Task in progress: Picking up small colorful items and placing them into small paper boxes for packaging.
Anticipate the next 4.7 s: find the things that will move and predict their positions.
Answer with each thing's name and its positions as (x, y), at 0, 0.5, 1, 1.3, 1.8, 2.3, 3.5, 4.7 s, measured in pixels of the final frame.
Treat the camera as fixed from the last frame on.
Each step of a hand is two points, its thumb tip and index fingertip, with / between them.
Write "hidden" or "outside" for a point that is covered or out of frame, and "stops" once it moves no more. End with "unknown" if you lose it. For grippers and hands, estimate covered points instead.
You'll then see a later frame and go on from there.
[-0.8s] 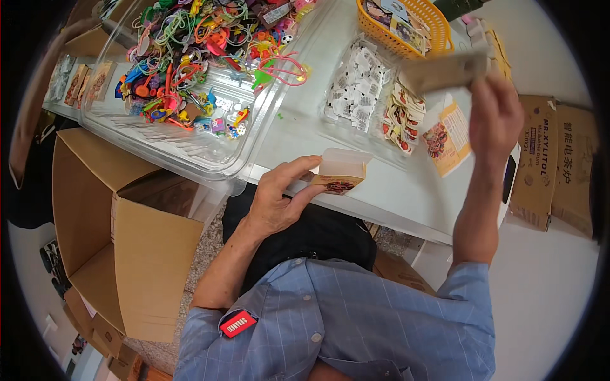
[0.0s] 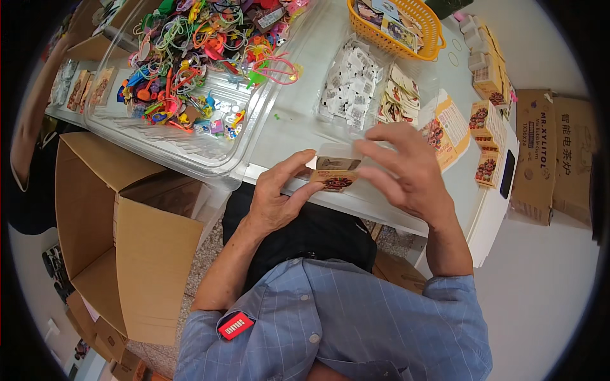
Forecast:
small cream and red sachet: hidden hidden hidden (401, 96) (380, 145) hidden hidden hidden
right hand: (371, 166)/(366, 143) outside (407, 106)/(404, 91) (405, 103)/(404, 95) (393, 144)/(391, 133) (381, 123)/(381, 105) (380, 138)/(373, 132) (371, 70)/(373, 64)

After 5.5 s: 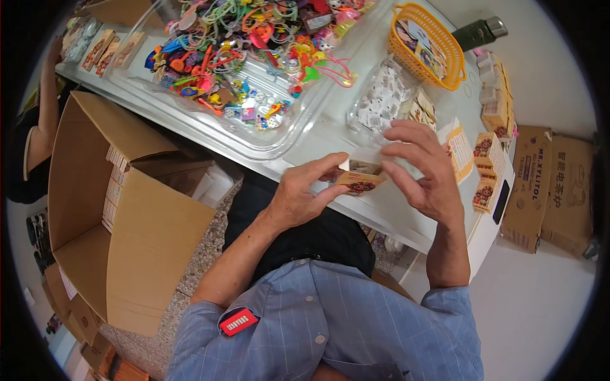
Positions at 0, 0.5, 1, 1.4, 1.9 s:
flat brown toy: (220, 97) (220, 97) (230, 93) (277, 43) (394, 166)
left hand: (344, 190)/(345, 154) (347, 192)/(349, 160) (350, 194)/(356, 163) (349, 194)/(352, 161) (345, 192)/(347, 159)
right hand: (392, 163)/(390, 152) (280, 81)/(271, 64) (241, 95)/(253, 89) (297, 43)/(317, 50) (388, 173)/(384, 161)

